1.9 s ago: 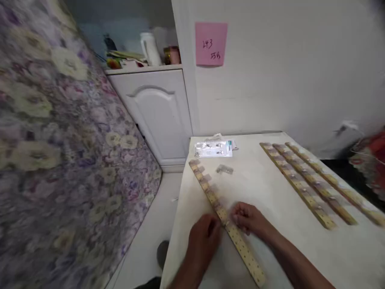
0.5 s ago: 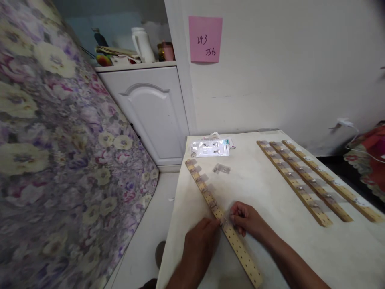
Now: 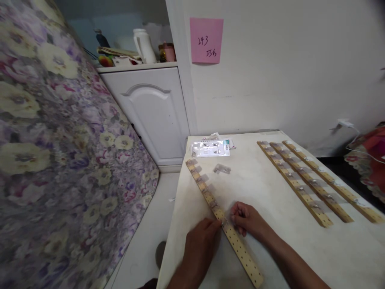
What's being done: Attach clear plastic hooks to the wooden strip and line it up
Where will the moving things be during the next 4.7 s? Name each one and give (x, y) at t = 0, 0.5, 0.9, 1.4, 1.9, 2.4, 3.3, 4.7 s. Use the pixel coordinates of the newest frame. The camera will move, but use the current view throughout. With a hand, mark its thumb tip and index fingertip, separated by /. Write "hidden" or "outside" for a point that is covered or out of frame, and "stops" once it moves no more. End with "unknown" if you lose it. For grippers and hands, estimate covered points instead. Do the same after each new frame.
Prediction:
clear plastic adhesive hook: (225, 169) (225, 169) (225, 169) (225, 169) (225, 169) (225, 169) (228, 170) (241, 253)
left hand: (217, 231)/(224, 222) (220, 228)/(223, 226) (219, 231)/(224, 224) (220, 227)/(222, 229) (218, 229)/(224, 229) (215, 228)/(223, 225) (213, 220)/(219, 220) (236, 243)/(232, 260)
right hand: (231, 218)/(233, 217) (231, 219)/(233, 217) (232, 219)/(234, 217) (227, 216)/(231, 216) (227, 218)/(231, 216) (231, 211)/(233, 211) (235, 172)/(236, 173) (243, 240)/(244, 239)

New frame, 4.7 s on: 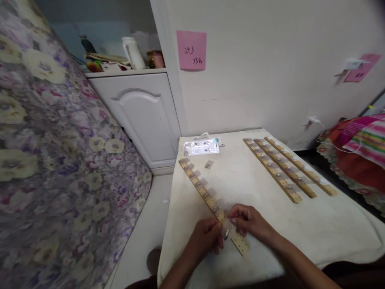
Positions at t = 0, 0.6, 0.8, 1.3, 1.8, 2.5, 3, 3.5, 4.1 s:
clear plastic adhesive hook: (228, 228) (231, 221) stops
left hand: (224, 222)/(222, 238) (219, 227)/(221, 228) (219, 230)/(222, 228) (221, 230)/(224, 228) (222, 230)/(227, 225) (219, 231)/(226, 227) (220, 231)/(226, 227) (219, 231)/(226, 227) (218, 230)/(222, 226)

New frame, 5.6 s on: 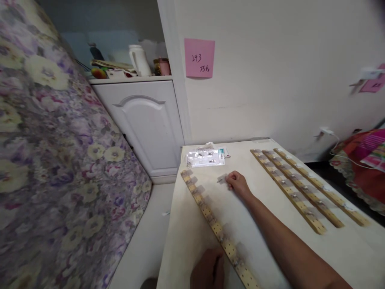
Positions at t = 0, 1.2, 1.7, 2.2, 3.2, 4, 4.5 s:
clear plastic adhesive hook: (223, 179) outside outside outside outside outside outside
left hand: (222, 257)/(226, 257) outside outside outside outside outside outside
right hand: (226, 178)/(229, 180) (274, 280)/(267, 272) (276, 284)/(269, 275) (275, 282)/(269, 274) (268, 285)/(266, 273) (265, 286)/(263, 271) outside/(286, 280)

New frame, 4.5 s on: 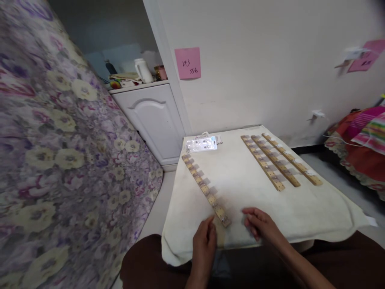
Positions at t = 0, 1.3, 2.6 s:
clear plastic adhesive hook: (211, 192) (211, 192) (209, 183)
clear plastic adhesive hook: (218, 204) (218, 204) (215, 195)
clear plastic adhesive hook: (227, 219) (227, 219) (222, 210)
left hand: (215, 227)/(215, 217) (218, 228)/(220, 222) (222, 222)/(221, 228)
right hand: (245, 214)/(242, 213) (234, 225)/(232, 221) (239, 228)/(236, 230)

